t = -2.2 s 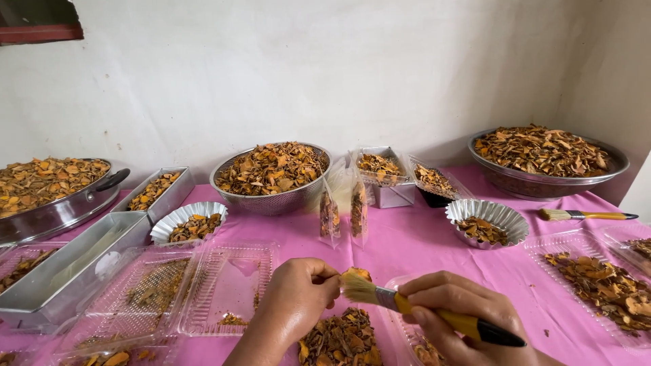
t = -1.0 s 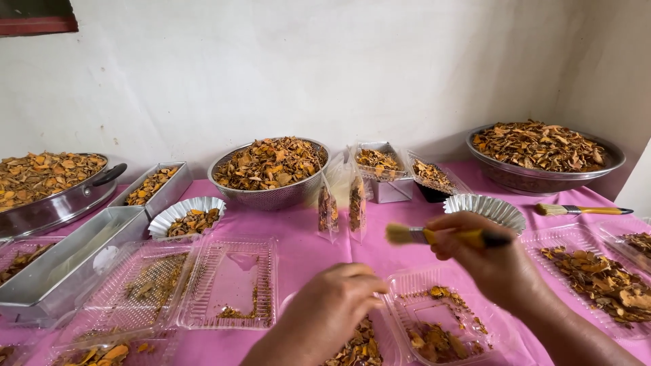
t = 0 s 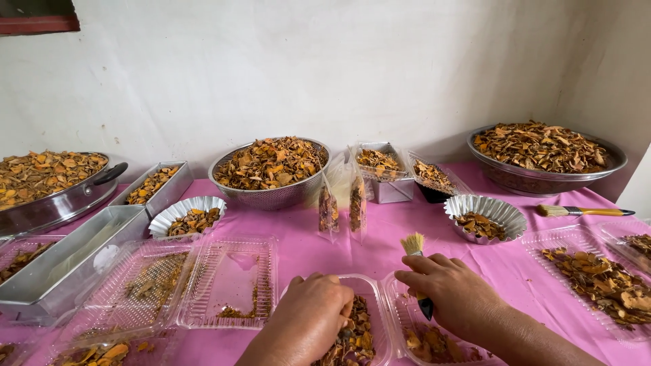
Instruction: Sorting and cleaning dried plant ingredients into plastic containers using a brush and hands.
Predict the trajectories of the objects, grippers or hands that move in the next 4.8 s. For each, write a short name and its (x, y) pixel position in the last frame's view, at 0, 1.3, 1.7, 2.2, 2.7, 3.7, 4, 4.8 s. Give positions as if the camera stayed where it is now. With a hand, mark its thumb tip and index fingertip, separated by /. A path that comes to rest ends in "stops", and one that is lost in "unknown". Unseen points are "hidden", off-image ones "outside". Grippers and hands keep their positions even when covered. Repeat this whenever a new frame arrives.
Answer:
yellow-handled paintbrush: (420, 274) (411, 293) (433, 274) (436, 275) (425, 294) (449, 272) (462, 251) (454, 258)
dried orange plant slice: hidden hidden hidden hidden (343, 271) (351, 270) (413, 337) hidden
left hand: (340, 319)/(340, 324) (342, 289)/(337, 266) (335, 310)/(345, 286) (355, 312)/(355, 310) (342, 271)/(351, 275) (349, 271)/(353, 274) (418, 322)/(416, 317) (311, 338)/(312, 338)
right hand: (438, 296)/(395, 275) (403, 301)/(386, 292) (422, 279)/(407, 273) (425, 278)/(409, 271) (418, 307)/(399, 301) (436, 278)/(421, 274) (450, 251)/(437, 251) (444, 259)/(428, 260)

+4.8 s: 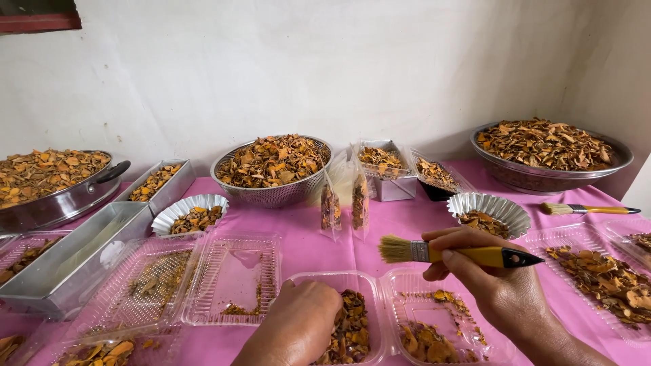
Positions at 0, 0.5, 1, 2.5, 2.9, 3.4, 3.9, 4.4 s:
yellow-handled paintbrush: (458, 254) (454, 256) (451, 259) (433, 286) (458, 252) (452, 252) (450, 257) (433, 290)
thin dried plant slice: hidden hidden hidden (334, 292) (363, 272) hidden hidden hidden
left hand: (314, 333)/(316, 333) (336, 298)/(335, 303) (324, 310)/(335, 312) (334, 293)/(339, 294) (352, 283)/(357, 280) (360, 332)/(371, 317) (347, 324)/(352, 325) (342, 294)/(343, 293)
right hand: (448, 255)/(432, 256) (442, 258)/(429, 259) (439, 261)/(425, 261) (416, 293)/(401, 290) (443, 258)/(430, 254) (440, 254)/(428, 253) (438, 258)/(424, 259) (423, 295)/(402, 293)

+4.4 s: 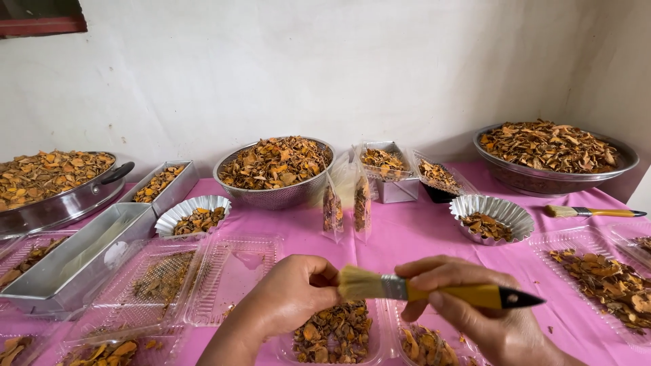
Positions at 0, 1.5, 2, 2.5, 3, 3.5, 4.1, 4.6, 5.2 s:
yellow-handled paintbrush: (437, 291) (464, 247) (458, 253) (439, 272) (421, 295) (449, 263) (441, 271) (459, 251) (455, 254)
dried orange plant slice: (340, 281) (412, 322) hidden hidden hidden hidden hidden hidden hidden
small dried brown plant piece: hidden hidden hidden hidden (339, 282) (350, 270) (365, 270) hidden hidden
left hand: (345, 294)/(346, 293) (394, 307)/(408, 301) (340, 335)/(351, 319) (344, 302)/(343, 301) (340, 276)/(339, 278) (349, 266)/(351, 262) (360, 273)/(365, 261) (353, 304)/(363, 287) (293, 328)/(313, 307)
right hand: (427, 296)/(406, 294) (452, 247)/(440, 246) (448, 253)/(434, 252) (425, 275)/(409, 271) (413, 293)/(397, 291) (440, 266)/(424, 260) (443, 268)/(435, 269) (450, 246)/(438, 245) (444, 251)/(431, 251)

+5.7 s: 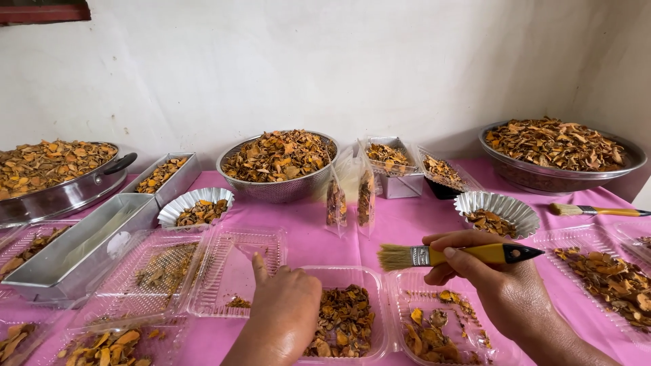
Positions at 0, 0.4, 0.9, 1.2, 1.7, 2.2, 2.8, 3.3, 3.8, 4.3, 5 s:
yellow-handled paintbrush: (458, 255) (453, 261) (433, 294) (425, 302) (450, 275) (470, 244) (461, 251) (460, 252) (459, 253) stops
dried brown plant slice: hidden hidden (343, 278) (340, 272) (362, 274) (399, 305) hidden hidden hidden hidden hidden
left hand: (298, 314)/(308, 314) (327, 302)/(319, 302) (337, 282)/(336, 285) (340, 275)/(339, 279) (352, 276)/(358, 260) (380, 298)/(396, 294) (345, 347)/(357, 331) (320, 305)/(342, 306) (352, 321)/(356, 312) (327, 321)/(353, 308) (328, 318)/(349, 305)
right hand: (448, 253)/(434, 251) (442, 259)/(428, 260) (420, 305)/(399, 294) (417, 308)/(395, 301) (447, 267)/(436, 267) (458, 244)/(443, 239) (453, 247)/(440, 246) (452, 249)/(438, 249) (449, 250)/(435, 251) (448, 250)/(436, 250) (445, 254)/(432, 253)

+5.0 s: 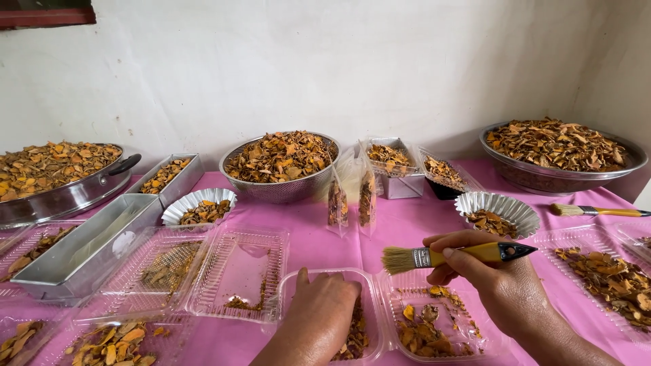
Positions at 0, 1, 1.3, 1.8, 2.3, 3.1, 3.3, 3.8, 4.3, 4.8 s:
yellow-handled paintbrush: (458, 255) (455, 263) (456, 262) (437, 288) (425, 301) (444, 294) (436, 286) (441, 305) (426, 310) (472, 269)
small dried brown plant piece: hidden hidden hidden hidden (344, 284) (347, 262) (350, 261) (348, 268) (348, 271) (361, 265)
left hand: (332, 317)/(353, 304) (346, 302)/(350, 303) (341, 302)/(350, 306) (341, 303)/(346, 303) (343, 289)/(350, 288) (350, 271)/(354, 268) (350, 270)/(355, 265) (348, 278)/(353, 268) (344, 278)/(351, 271) (361, 275)/(367, 270)
right hand: (447, 253)/(435, 252) (444, 262)/(429, 263) (444, 262)/(429, 263) (421, 296)/(402, 290) (415, 301)/(395, 301) (437, 289)/(415, 298) (434, 290)/(411, 292) (430, 307)/(408, 316) (418, 317)/(396, 314) (464, 273)/(443, 267)

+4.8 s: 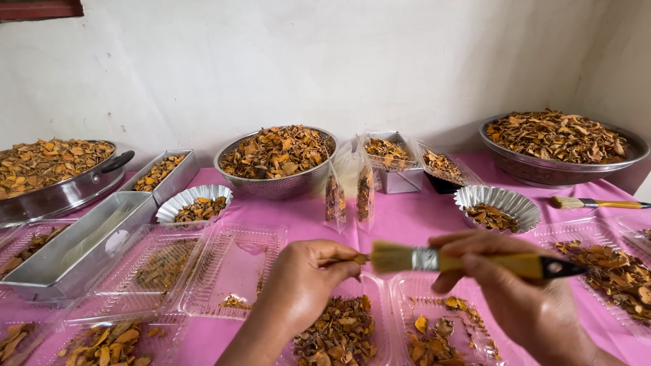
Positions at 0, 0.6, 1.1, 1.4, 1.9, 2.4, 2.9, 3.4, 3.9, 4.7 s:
yellow-handled paintbrush: (473, 262) (478, 254) (444, 280) (442, 283) (452, 281) (435, 306) (438, 269) (425, 289) (454, 277) (479, 260)
small dried brown plant piece: hidden hidden hidden hidden hidden (337, 293) (340, 278) (344, 272) (340, 267) (351, 271)
left hand: (360, 269)/(366, 264) (389, 304)/(415, 296) (344, 321)/(334, 308) (319, 322)/(332, 320) (325, 304)/(338, 311) (330, 297)/(339, 297) (337, 289)/(340, 288) (342, 281)/(345, 272) (339, 276)/(343, 273) (348, 280)/(353, 281)
right hand: (465, 267)/(443, 261) (462, 256)/(444, 258) (426, 280)/(416, 283) (425, 284)/(413, 286) (435, 283)/(418, 280) (417, 315)/(399, 314) (432, 276)/(408, 269) (429, 277)/(418, 278) (442, 280)/(421, 281) (468, 265)/(447, 267)

